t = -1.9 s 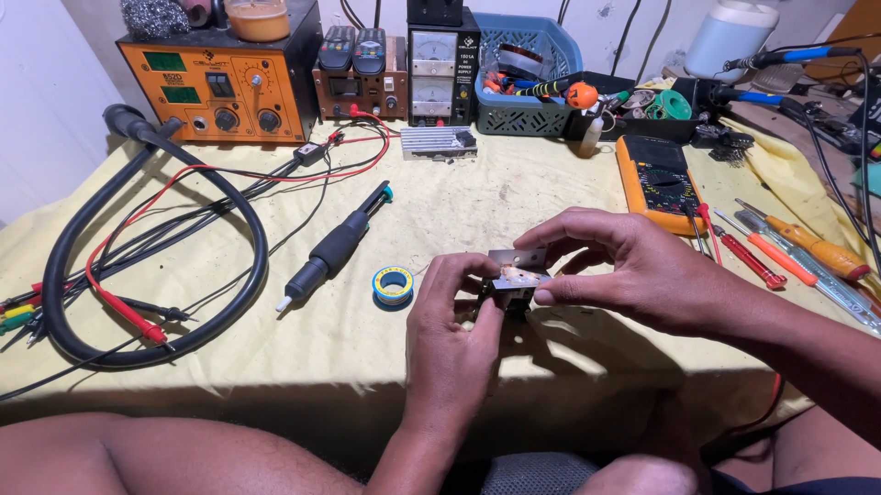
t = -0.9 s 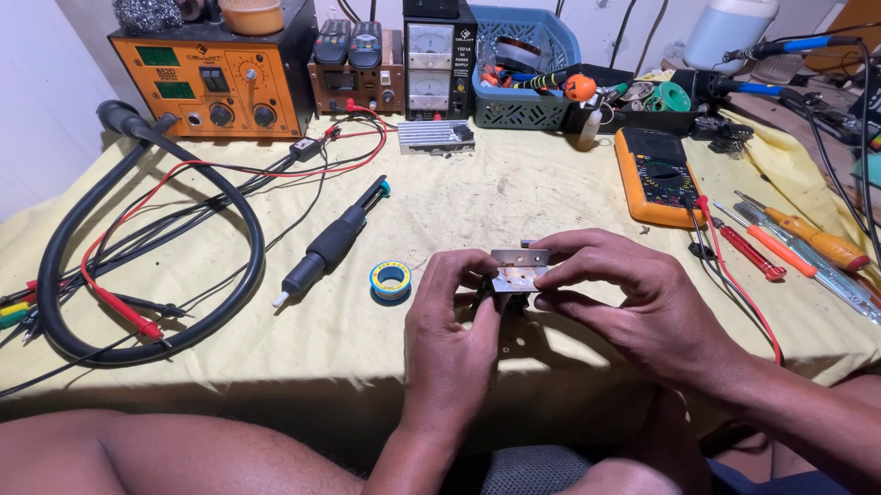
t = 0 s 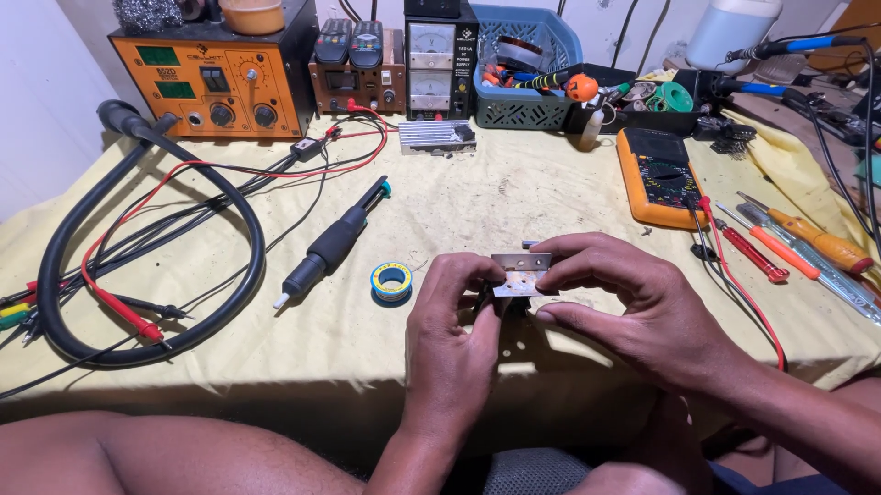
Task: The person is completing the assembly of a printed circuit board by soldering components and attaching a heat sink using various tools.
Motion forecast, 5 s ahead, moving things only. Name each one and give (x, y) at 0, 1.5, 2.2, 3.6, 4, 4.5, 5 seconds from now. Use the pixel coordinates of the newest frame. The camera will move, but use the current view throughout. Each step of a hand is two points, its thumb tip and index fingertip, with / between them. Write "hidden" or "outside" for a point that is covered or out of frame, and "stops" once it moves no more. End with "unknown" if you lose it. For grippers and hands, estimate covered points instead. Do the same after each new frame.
green circuit board: (513, 304) (518, 317) (510, 323) (517, 314) stops
metal heat sink bracket with holes: (520, 272) (519, 259) (507, 271) (503, 265) (503, 270) (493, 265) (467, 247)
left hand: (488, 306)/(502, 284) (506, 291)/(496, 263) (487, 273)/(492, 265) (483, 270)/(490, 256) (483, 268)/(488, 263) (468, 262)/(480, 256) (438, 249)/(450, 243)
right hand: (545, 314)/(538, 288) (540, 274)/(535, 257) (517, 286)/(514, 269) (518, 271)/(516, 258) (502, 197)/(498, 198) (453, 161)/(455, 161) (452, 155)/(454, 158)

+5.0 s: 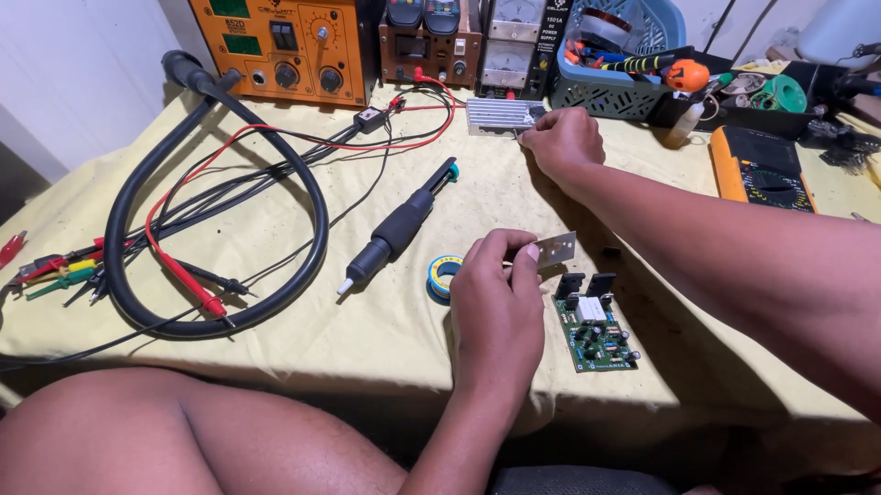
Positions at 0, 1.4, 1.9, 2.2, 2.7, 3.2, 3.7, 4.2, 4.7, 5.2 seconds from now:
metal heat sink bracket with holes: (553, 250) (560, 251) (588, 274) (589, 277) (574, 281) (571, 281) (571, 280) (572, 278) (583, 281) (579, 281)
left hand: (520, 249)/(531, 242) (528, 249)/(537, 243) (556, 270)/(566, 260) (556, 275)/(567, 269) (557, 279)/(566, 273) (559, 278)/(565, 276) (560, 278)/(566, 274) (561, 278)/(567, 274) (563, 280)/(569, 273) (565, 297)/(570, 278)
right hand: (525, 139)/(527, 142) (539, 132)/(541, 131) (653, 209)/(644, 206) (650, 261)/(642, 255) (597, 294)/(589, 288) (588, 296)/(578, 283) (586, 298)/(576, 284) (589, 290)/(578, 276) stops

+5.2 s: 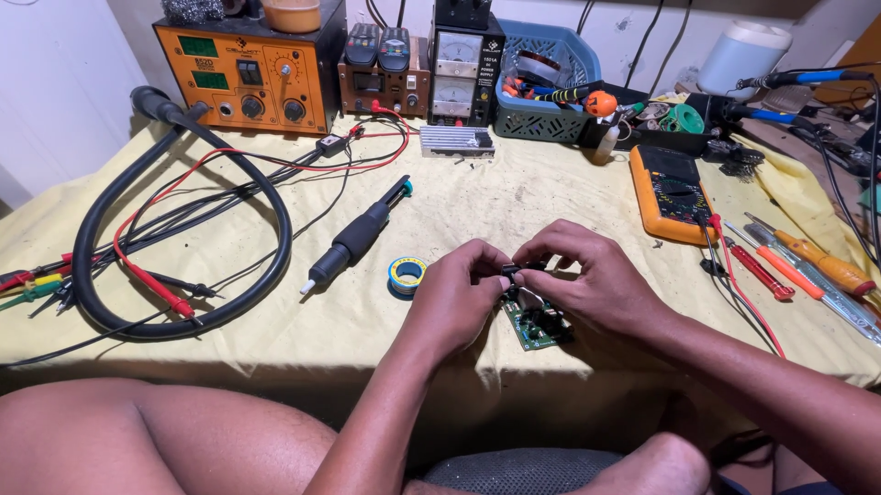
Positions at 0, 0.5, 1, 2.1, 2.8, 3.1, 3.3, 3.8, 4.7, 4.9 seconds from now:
green circuit board: (535, 320) (535, 320) (535, 320) (536, 315) (536, 313) (541, 294) (541, 287) (536, 276) (524, 278) (520, 272)
metal heat sink bracket with holes: (515, 268) (513, 267) (516, 265) (527, 267) (534, 263) (538, 246) (541, 237) (534, 226) (522, 228) (524, 221)
left hand: (504, 283)/(509, 268) (494, 274)/(505, 267) (499, 275)/(506, 265) (507, 276)/(511, 268) (508, 268)/(516, 258) (509, 251)/(518, 239) (511, 243)/(518, 233) (509, 238)/(515, 224) (501, 235)/(495, 223) (502, 217)/(493, 212)
right hand: (518, 275)/(513, 260) (521, 275)/(524, 267) (519, 273)/(527, 265) (546, 274)/(535, 261) (554, 275)/(543, 270) (564, 251)/(550, 243) (574, 243)/(561, 233) (572, 238)/(560, 219) (555, 241)/(544, 229) (552, 237)/(539, 229)

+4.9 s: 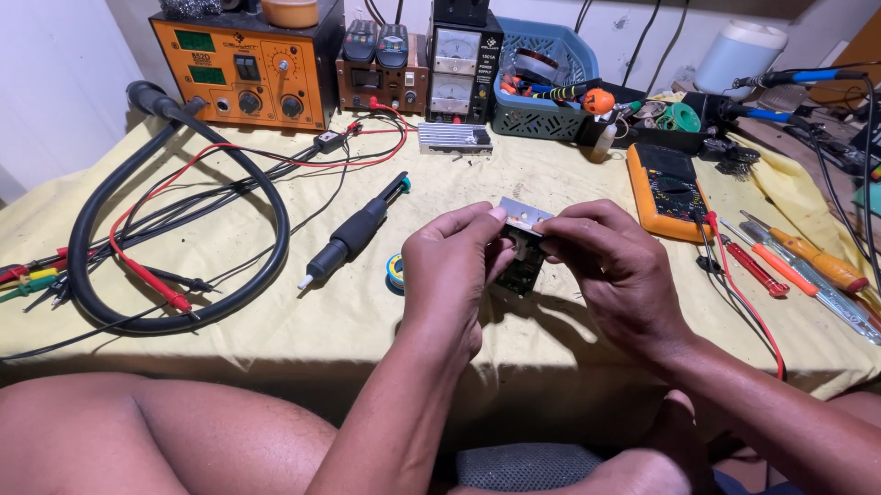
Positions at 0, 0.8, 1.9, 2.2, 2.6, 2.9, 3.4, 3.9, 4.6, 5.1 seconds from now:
metal heat sink bracket with holes: (523, 217) (512, 233) (518, 239) (514, 231) (509, 226) (510, 227) (508, 231) (513, 235) (508, 243) (507, 245)
left hand: (502, 213)/(492, 208) (499, 230)/(491, 214) (496, 236)/(493, 216) (495, 227)/(492, 212) (490, 222)/(487, 207) (491, 222)/(488, 208) (490, 227)/(483, 211) stops
right hand: (552, 233)/(539, 225) (534, 258)/(523, 247) (514, 180)/(506, 175) (494, 158)/(491, 157) (492, 159)/(490, 160) (498, 154)/(497, 162) (539, 175)/(539, 171) (529, 212)/(518, 207) (499, 229)/(493, 227) (496, 230)/(496, 225)

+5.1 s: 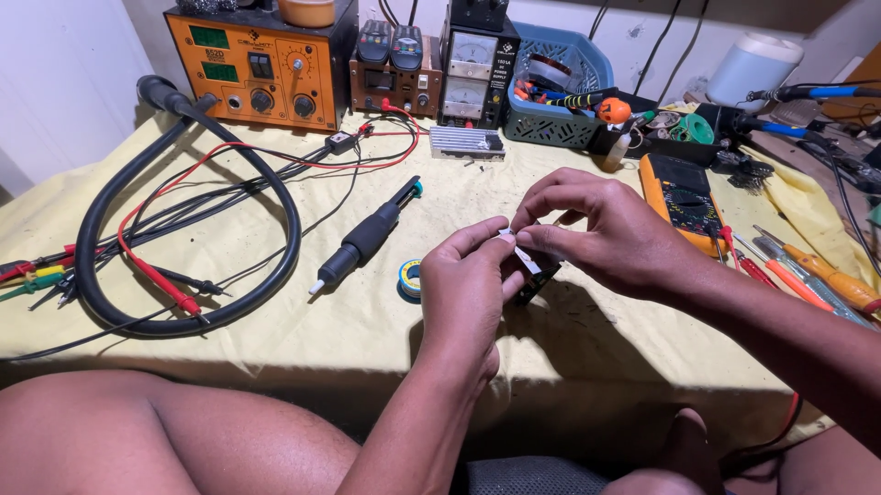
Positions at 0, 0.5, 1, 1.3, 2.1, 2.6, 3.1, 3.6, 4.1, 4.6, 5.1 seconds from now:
left hand: (516, 236)/(508, 219) (512, 235)/(507, 218) (515, 235)/(510, 218) (514, 240)/(513, 217) (550, 255)/(530, 219) (537, 256)/(519, 219) (538, 255)/(519, 219) (535, 261)/(519, 221) (535, 253)/(516, 219) stops
right hand: (515, 237)/(514, 232) (518, 234)/(513, 232) (518, 232)/(519, 234) (520, 229)/(528, 233) (518, 221)/(537, 239) (531, 227)/(541, 235) (531, 232)/(538, 239) (526, 228)/(537, 236) (529, 234)/(529, 233) stops

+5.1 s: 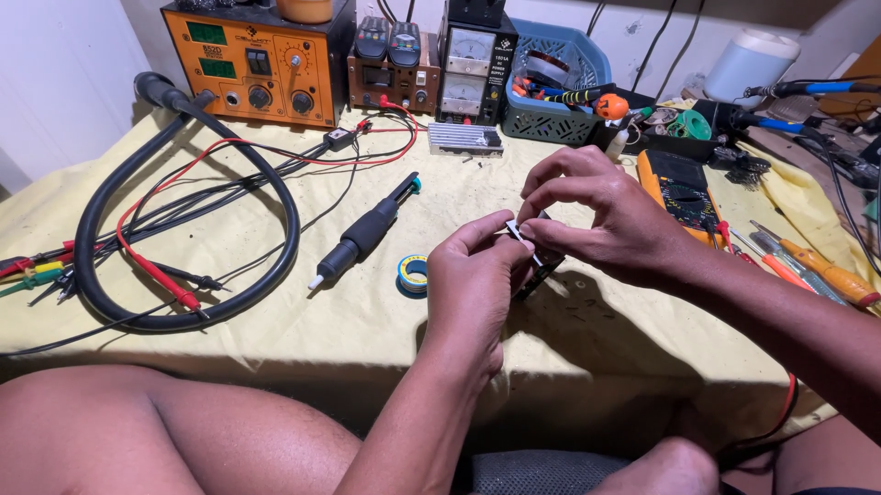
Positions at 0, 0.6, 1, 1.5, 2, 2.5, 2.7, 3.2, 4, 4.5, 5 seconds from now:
green circuit board: (535, 276) (536, 275) (537, 275) (536, 277) (537, 276) (538, 275) (537, 275) (537, 275) (536, 268) (525, 261) (523, 275)
metal heat sink bracket with holes: (526, 241) (526, 240) (527, 241) (526, 241) (528, 243) (528, 238) (526, 239) (526, 240) (526, 232) (519, 212) (510, 226)
left hand: (534, 245)/(515, 213) (535, 246)/(516, 214) (536, 246)/(517, 215) (536, 247)/(516, 215) (536, 248)/(515, 217) (535, 247)/(516, 215) (533, 245)/(513, 215) (533, 241)/(515, 214) (520, 243)/(497, 211) (508, 213)/(491, 202) (490, 241)/(490, 226)
right hand: (524, 225)/(522, 225) (525, 226)/(528, 227) (526, 225)/(527, 226) (526, 225)/(529, 227) (524, 223)/(531, 227) (522, 224)/(524, 221) (523, 224)/(524, 225) (522, 220)/(527, 227) (566, 253)/(522, 223) (514, 251)/(490, 236) (537, 261)/(514, 227)

